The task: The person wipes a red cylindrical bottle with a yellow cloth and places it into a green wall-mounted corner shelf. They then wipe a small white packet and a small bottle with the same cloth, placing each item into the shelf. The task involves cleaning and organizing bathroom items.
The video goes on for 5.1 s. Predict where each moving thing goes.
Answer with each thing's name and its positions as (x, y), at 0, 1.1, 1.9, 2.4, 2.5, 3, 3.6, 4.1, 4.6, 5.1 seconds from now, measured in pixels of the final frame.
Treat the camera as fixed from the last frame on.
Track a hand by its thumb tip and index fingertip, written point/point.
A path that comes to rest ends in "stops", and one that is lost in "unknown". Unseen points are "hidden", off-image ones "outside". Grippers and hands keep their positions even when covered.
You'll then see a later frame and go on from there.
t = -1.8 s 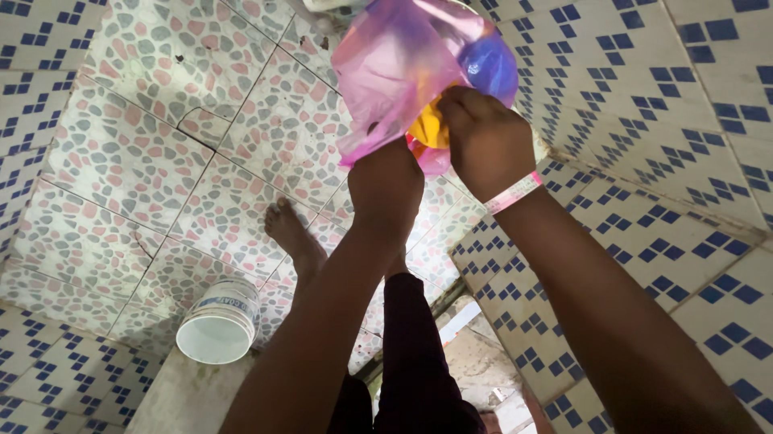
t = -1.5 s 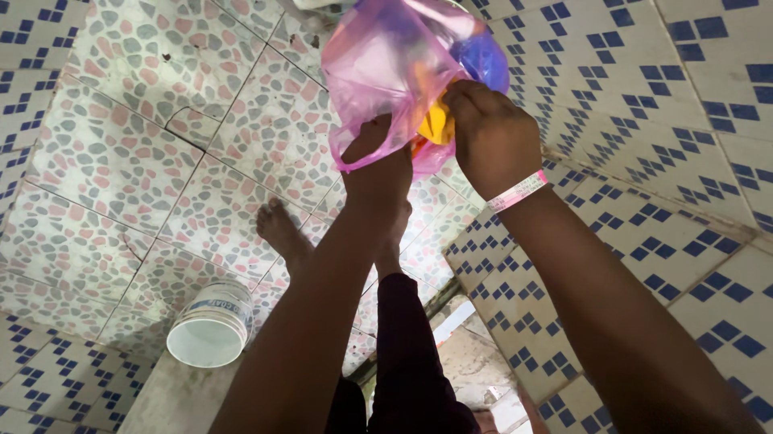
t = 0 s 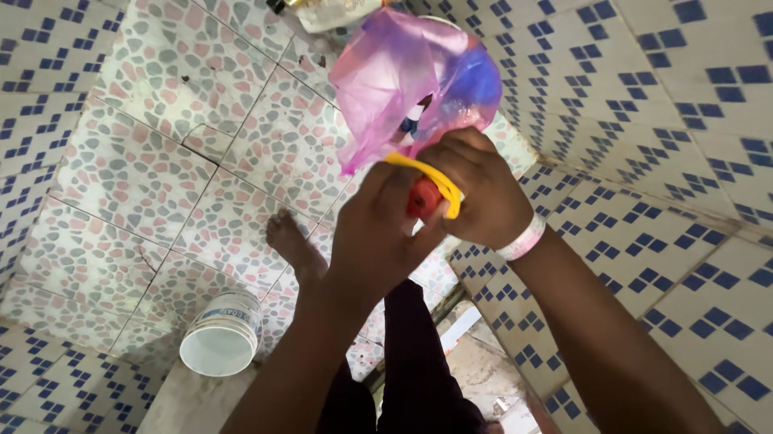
red cylindrical bottle: (423, 199) outside hidden hidden hidden hidden hidden hidden hidden hidden
yellow cloth: (437, 178) (747, 238) hidden hidden hidden hidden hidden hidden hidden hidden
right hand: (428, 205)/(417, 160) (668, 285)/(754, 221) unknown

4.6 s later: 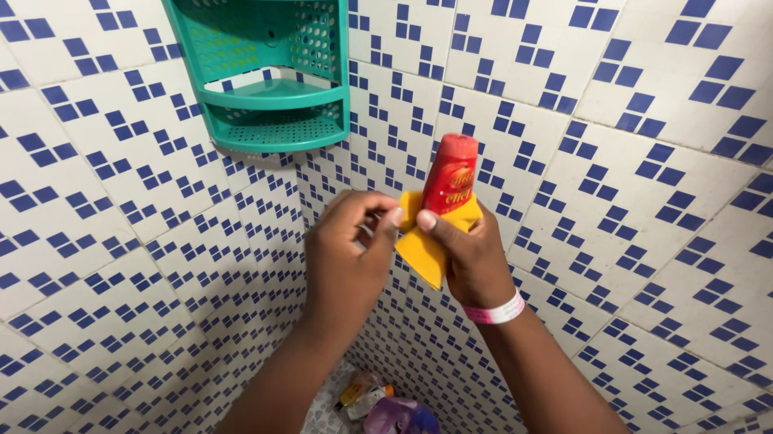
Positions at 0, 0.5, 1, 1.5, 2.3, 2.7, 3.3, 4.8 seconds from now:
red cylindrical bottle: (449, 184) (437, 166) (431, 196) (454, 170) (412, 180) (398, 164) (396, 197) (424, 196)
yellow cloth: (432, 239) (429, 215) (443, 190) (483, 131) (435, 144) (419, 159) (429, 191) (442, 164)
left hand: (396, 214)/(394, 206) (416, 228)/(404, 188) (430, 247)/(402, 219) (427, 199)/(431, 184) (397, 225)/(379, 184) (421, 229)/(391, 181) (411, 241)/(387, 206) (427, 218)/(426, 205)
right hand: (426, 217)/(427, 195) (415, 191)/(407, 174) (428, 153)/(425, 151) (475, 90)/(468, 88) (416, 119)/(414, 116) (527, 108)/(425, 66) (418, 115)/(407, 133) (512, 93)/(461, 93)

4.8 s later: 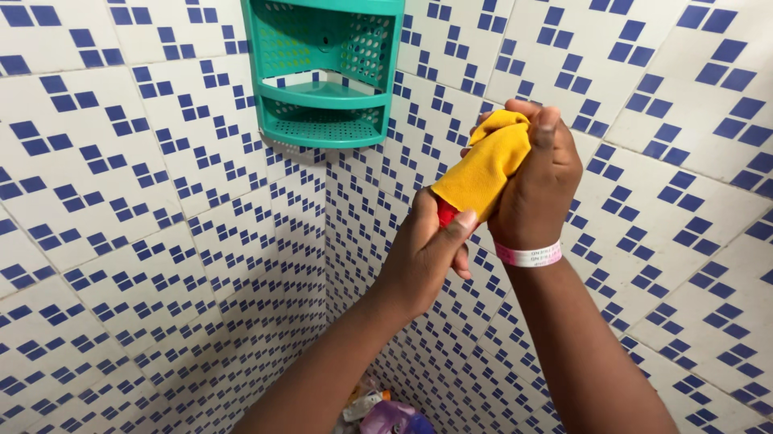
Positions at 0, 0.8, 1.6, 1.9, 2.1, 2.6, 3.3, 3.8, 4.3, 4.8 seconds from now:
red cylindrical bottle: (465, 193) (437, 179) (403, 197) (408, 206) (408, 207) (431, 217) (429, 213) (433, 228) (404, 234) (421, 274)
yellow cloth: (486, 166) (439, 218) (411, 245) (426, 262) (418, 255) (440, 243) (434, 271) (457, 251) (443, 252) (452, 259)
left hand: (467, 212)/(461, 204) (417, 192)/(439, 207) (408, 195)/(403, 156) (402, 198)/(409, 165) (411, 210)/(415, 185) (445, 231)/(445, 195) (450, 221)/(431, 182) (466, 240)/(423, 206) (440, 237)/(403, 225) (441, 243)/(425, 233)
right hand: (555, 112)/(507, 108) (430, 206)/(447, 171) (423, 223)/(419, 196) (456, 219)/(411, 229) (446, 213)/(412, 244) (473, 215)/(423, 213) (451, 225)/(412, 217) (480, 227)/(458, 196) (448, 243)/(463, 227) (440, 245)/(443, 233)

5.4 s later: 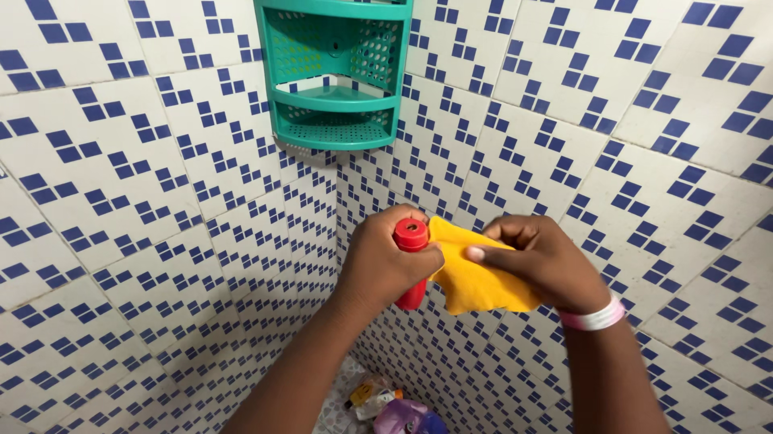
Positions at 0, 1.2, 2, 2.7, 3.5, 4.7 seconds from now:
red cylindrical bottle: (412, 265) (403, 289) (394, 285) (426, 237) (441, 255) (416, 263)
yellow cloth: (478, 272) (480, 333) (465, 341) (436, 286) (443, 303) (429, 299)
left hand: (435, 252)/(425, 233) (434, 293)/(430, 274) (440, 260)/(408, 264) (451, 233)/(425, 215) (451, 261)/(416, 239) (414, 247)/(385, 254)
right hand: (477, 253)/(481, 259) (518, 282)/(494, 283) (488, 311)/(459, 280) (419, 280)/(436, 239) (428, 291)/(432, 249) (417, 293)/(434, 261)

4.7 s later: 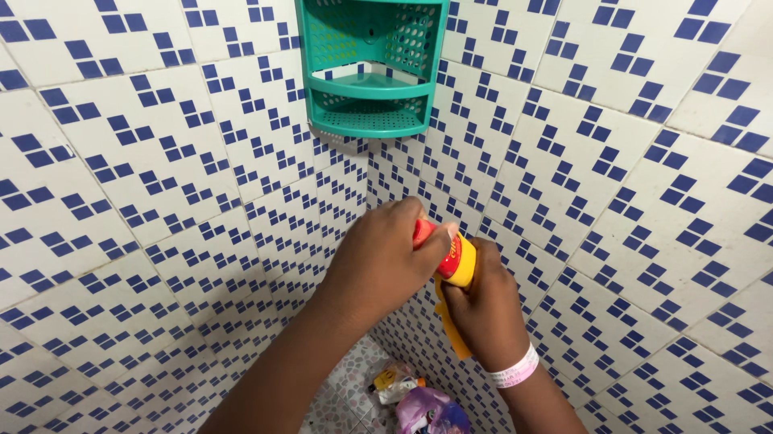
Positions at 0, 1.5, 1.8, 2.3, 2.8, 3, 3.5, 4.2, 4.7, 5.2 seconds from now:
red cylindrical bottle: (444, 250) (485, 271) (483, 294) (484, 220) (492, 241) (490, 228) (464, 184) (476, 230) (473, 234) (414, 184)
yellow cloth: (457, 287) (479, 266) (496, 264) (508, 181) (517, 198) (510, 185) (485, 218) (488, 176) (499, 191) (445, 219)
left hand: (444, 234)/(414, 239) (462, 315)/(447, 271) (477, 324)/(479, 305) (487, 260)/(457, 227) (478, 241)/(493, 232) (478, 246)/(475, 225) (475, 237)/(457, 195) (471, 270)/(467, 234) (463, 260)/(475, 232) (430, 236)/(410, 207)
right hand: (444, 280)/(464, 249) (484, 254)/(481, 235) (504, 250)/(496, 232) (516, 156)/(509, 139) (522, 174)/(512, 161) (519, 177)/(520, 142) (479, 236)/(500, 184) (504, 187)/(507, 152) (508, 217)/(511, 209) (469, 286)/(447, 226)

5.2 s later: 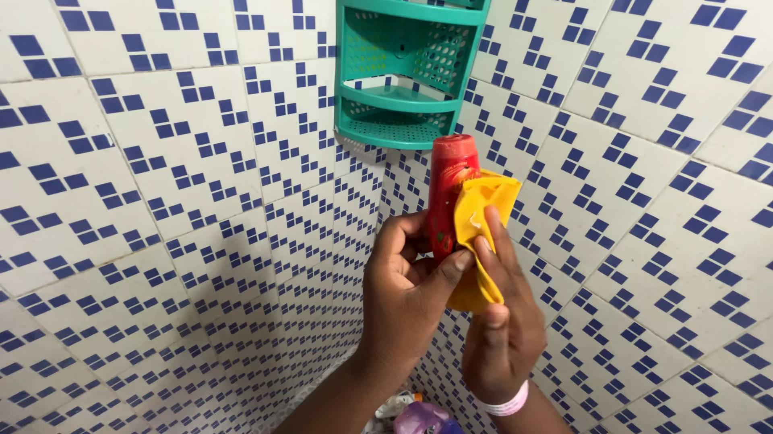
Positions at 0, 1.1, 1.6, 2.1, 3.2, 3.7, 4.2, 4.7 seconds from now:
red cylindrical bottle: (449, 199) (491, 243) (469, 228) (452, 265) (424, 241) (378, 176) (384, 158) (406, 132)
yellow cloth: (481, 235) (480, 197) (441, 261) (469, 341) (451, 320) (439, 254) (407, 228) (429, 192)
left hand: (462, 251)/(440, 221) (484, 292)/(465, 251) (496, 282)/(412, 209) (431, 264)/(464, 226) (424, 258)/(417, 217) (360, 161)/(373, 124) (374, 197)/(370, 160) (399, 174)/(398, 153)
right hand: (502, 303)/(480, 243) (568, 183)/(507, 173) (520, 228)/(464, 219) (510, 284)/(419, 281) (452, 283)/(447, 253) (418, 220)/(421, 196) (384, 200)/(385, 182) (413, 165)/(406, 154)

